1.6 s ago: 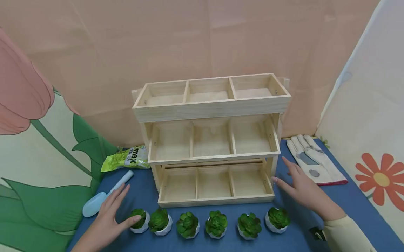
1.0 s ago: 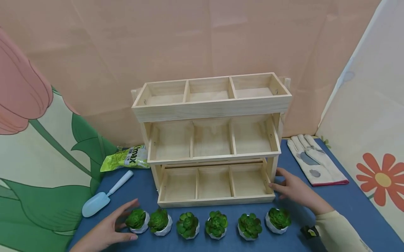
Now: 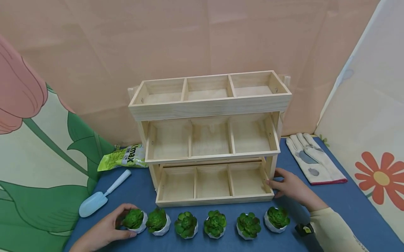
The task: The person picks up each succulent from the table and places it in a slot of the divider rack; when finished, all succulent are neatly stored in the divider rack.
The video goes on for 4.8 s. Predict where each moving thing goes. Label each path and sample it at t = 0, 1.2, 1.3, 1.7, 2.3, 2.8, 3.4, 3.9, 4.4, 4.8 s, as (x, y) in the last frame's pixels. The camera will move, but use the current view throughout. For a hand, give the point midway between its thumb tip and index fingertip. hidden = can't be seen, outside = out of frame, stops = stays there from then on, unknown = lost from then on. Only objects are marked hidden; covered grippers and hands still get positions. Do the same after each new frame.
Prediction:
green succulent in white pot: (135, 220) (139, 201) (142, 198) (158, 190) (170, 185) (176, 183) (179, 185) stops
left hand: (135, 218) (138, 199) (142, 197) (156, 189) (168, 184) (175, 184) (179, 186) (179, 185) (173, 178) (155, 194)

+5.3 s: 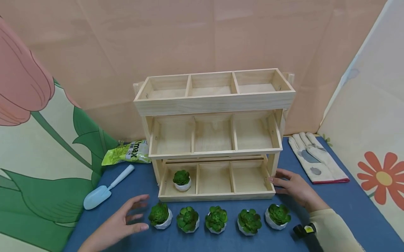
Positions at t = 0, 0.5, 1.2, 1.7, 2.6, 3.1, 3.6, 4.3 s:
green succulent in white pot: (160, 216) (160, 216) (160, 216) (160, 216) (157, 213) (161, 201) (176, 190) (197, 178)
left hand: (145, 206) (156, 212) (159, 216) (160, 216) (156, 212) (159, 199) (174, 189) (196, 178)

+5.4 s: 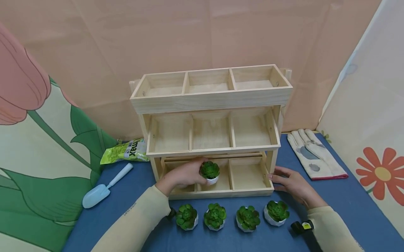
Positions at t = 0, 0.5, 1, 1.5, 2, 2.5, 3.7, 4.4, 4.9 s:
left hand: (208, 174) (211, 178) (212, 182) (214, 175) (204, 173) (189, 191) (183, 212) (185, 214) (186, 218)

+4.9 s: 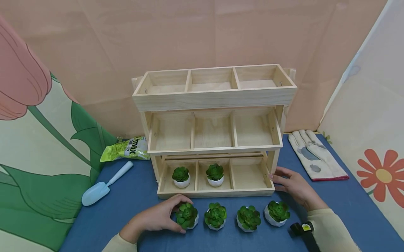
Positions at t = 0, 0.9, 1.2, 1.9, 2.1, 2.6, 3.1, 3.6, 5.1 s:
green succulent in white pot: (187, 216) (187, 216) (185, 216) (188, 198) (190, 195) (200, 186) (217, 175) (231, 169) (253, 176)
left hand: (187, 217) (187, 218) (184, 216) (186, 196) (187, 195) (199, 187) (214, 175) (230, 170) (249, 179)

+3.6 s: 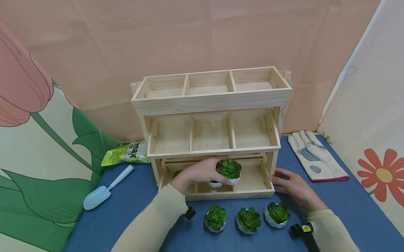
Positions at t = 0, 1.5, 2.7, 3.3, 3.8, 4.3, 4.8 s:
green succulent in white pot: (230, 171) (252, 178) stops
left hand: (229, 172) (249, 180) (251, 170) (221, 181) (204, 206) (201, 213) (206, 216)

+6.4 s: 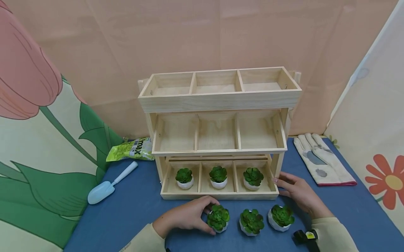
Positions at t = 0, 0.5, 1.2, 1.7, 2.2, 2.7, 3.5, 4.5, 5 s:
green succulent in white pot: (218, 218) (218, 218) (218, 218) (206, 205) (185, 174) (174, 143) (178, 134) (180, 138) (180, 140)
left hand: (215, 218) (216, 219) (216, 218) (205, 206) (183, 175) (172, 145) (177, 134) (176, 134) (162, 145)

